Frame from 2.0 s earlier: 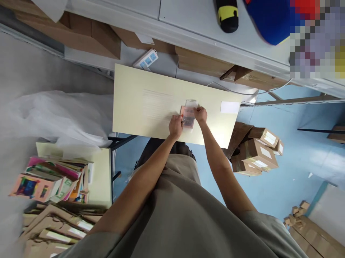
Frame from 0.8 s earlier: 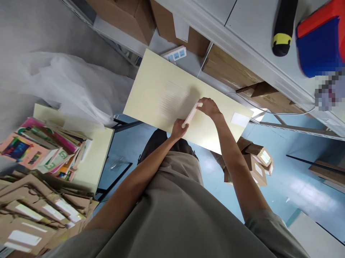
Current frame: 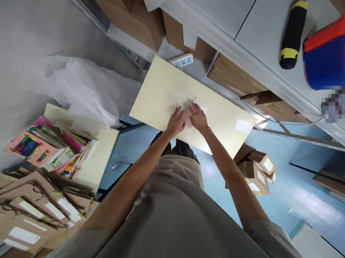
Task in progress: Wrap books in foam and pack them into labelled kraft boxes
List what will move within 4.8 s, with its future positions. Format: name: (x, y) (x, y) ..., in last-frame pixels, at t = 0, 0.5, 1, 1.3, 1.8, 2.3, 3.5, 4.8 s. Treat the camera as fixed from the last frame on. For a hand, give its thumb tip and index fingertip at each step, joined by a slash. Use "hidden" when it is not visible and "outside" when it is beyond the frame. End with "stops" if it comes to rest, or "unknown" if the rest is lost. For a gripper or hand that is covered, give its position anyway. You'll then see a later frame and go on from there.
small pink book in white foam wrap: (192, 115) (193, 115) (190, 116) (188, 112) (181, 104) (182, 106) (158, 83) (161, 82)
left hand: (183, 123)/(185, 113) (184, 127)/(185, 116) (180, 130)/(184, 117) (175, 122)/(182, 117) (164, 113)/(170, 112) (168, 109)/(169, 102) (142, 95)/(147, 92) (42, 233)/(60, 226)
right hand: (191, 116)/(188, 107) (196, 123)/(199, 118) (194, 120)/(194, 121) (186, 117)/(189, 117) (173, 108)/(174, 107) (182, 117)/(183, 115) (157, 100)/(161, 97) (83, 210)/(89, 201)

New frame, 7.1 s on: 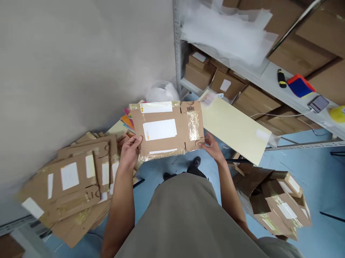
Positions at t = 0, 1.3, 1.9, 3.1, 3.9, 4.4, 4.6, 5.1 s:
kraft box with white labels: (167, 130) (247, 101) (250, 107) (253, 107) (249, 110) (252, 108) (250, 110) (248, 111)
left hand: (142, 137)/(142, 137) (230, 98)/(226, 99) (233, 106)/(233, 106) (239, 100)/(231, 107) (236, 108)/(230, 107) (231, 111)/(234, 112) (234, 115)/(235, 114) (232, 111)/(233, 104)
right hand: (198, 143)/(203, 131) (255, 120)/(253, 123) (253, 121)/(250, 124) (260, 116)/(255, 117) (257, 119)/(254, 122) (252, 123)/(252, 121) (250, 124)/(250, 122) (255, 122)/(259, 118)

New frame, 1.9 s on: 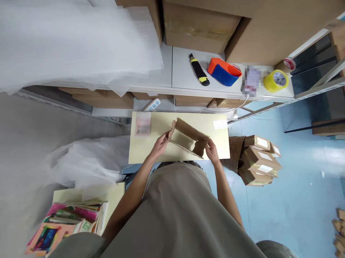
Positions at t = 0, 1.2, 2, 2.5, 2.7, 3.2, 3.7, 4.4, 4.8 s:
left hand: (171, 139)/(173, 135) (172, 132)/(171, 135) (176, 136)/(171, 133) (173, 147)/(178, 143) (179, 151)/(180, 145) (176, 140)/(171, 129) (175, 139)/(176, 136) (175, 134)/(175, 132) (175, 133)/(174, 130)
right hand: (203, 142)/(202, 139) (206, 134)/(204, 127) (205, 136)/(205, 132) (202, 150)/(202, 141) (201, 148)/(200, 141) (205, 137)/(208, 127) (204, 138)/(203, 133) (206, 135)/(203, 134) (204, 133)/(203, 133)

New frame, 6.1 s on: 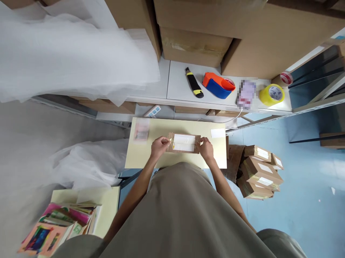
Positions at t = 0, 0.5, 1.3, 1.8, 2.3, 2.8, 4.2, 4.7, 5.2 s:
kraft box with white labels: (184, 143) (182, 142) (182, 142) (182, 142) (182, 142) (182, 142) (178, 142) (174, 144) (176, 145)
orange and blue tape dispenser: (218, 85) (218, 85) (217, 86) (184, 134) (162, 152) (154, 158) (167, 145) (169, 146) (166, 149)
left hand: (169, 142)/(169, 142) (174, 132)/(174, 133) (196, 117)/(199, 119) (177, 148)/(176, 145) (141, 153)/(146, 142) (132, 150)/(138, 150) (168, 142)/(170, 143) (168, 151)/(164, 138) (175, 150)/(174, 140)
right hand: (198, 143)/(198, 143) (203, 134)/(203, 135) (215, 90)/(218, 91) (180, 145)/(184, 140) (158, 163)/(165, 152) (158, 167)/(167, 157) (160, 144)/(172, 148) (161, 147)/(175, 149) (158, 150)/(173, 151)

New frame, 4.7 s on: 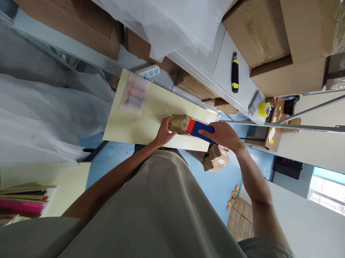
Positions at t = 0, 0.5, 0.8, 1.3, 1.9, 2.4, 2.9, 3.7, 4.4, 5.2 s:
kraft box with white labels: (184, 125) (187, 127) (188, 127) (191, 129) (193, 129) (192, 128) (192, 129) (190, 129) (189, 130) (199, 130)
orange and blue tape dispenser: (202, 130) (198, 132) (204, 133) (199, 131) (194, 131) (196, 132) (218, 138) (212, 139) (206, 137) (220, 124)
left hand: (177, 131)/(174, 116) (186, 132)/(187, 121) (183, 130)/(185, 123) (182, 132)/(182, 118) (184, 122)/(179, 121) (182, 121)/(179, 120) (182, 122)/(179, 120) (182, 122)/(178, 121) (182, 124)/(179, 123) (226, 123)/(228, 117)
right hand: (199, 130)/(209, 135) (195, 133)/(205, 136) (201, 134)/(211, 137) (199, 132)/(205, 133) (201, 131)/(202, 130) (204, 132)/(203, 131) (224, 139)/(228, 142) (217, 140)/(218, 141) (211, 140)/(212, 140) (227, 131)/(225, 130)

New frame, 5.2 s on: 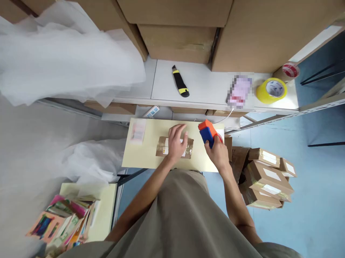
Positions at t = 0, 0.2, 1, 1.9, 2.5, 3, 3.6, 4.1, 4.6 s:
kraft box with white labels: (174, 148) (174, 148) (174, 148) (174, 135) (177, 141) (176, 140) stops
orange and blue tape dispenser: (209, 133) (213, 100) (212, 84) stops
left hand: (186, 132)/(187, 124) (200, 120)/(207, 110) (156, 141)/(154, 137) (158, 144)/(159, 140) (160, 154)/(163, 151) (162, 140)/(163, 134) (158, 143)/(162, 142) (160, 141)/(160, 140) (159, 140)/(159, 139)
right hand: (208, 141)/(211, 140) (208, 117)/(212, 110) (192, 139)/(198, 132) (191, 147)/(192, 141) (192, 156)/(190, 154) (192, 144)/(190, 144) (193, 145)/(192, 147) (192, 140)/(194, 148) (194, 139)/(196, 143)

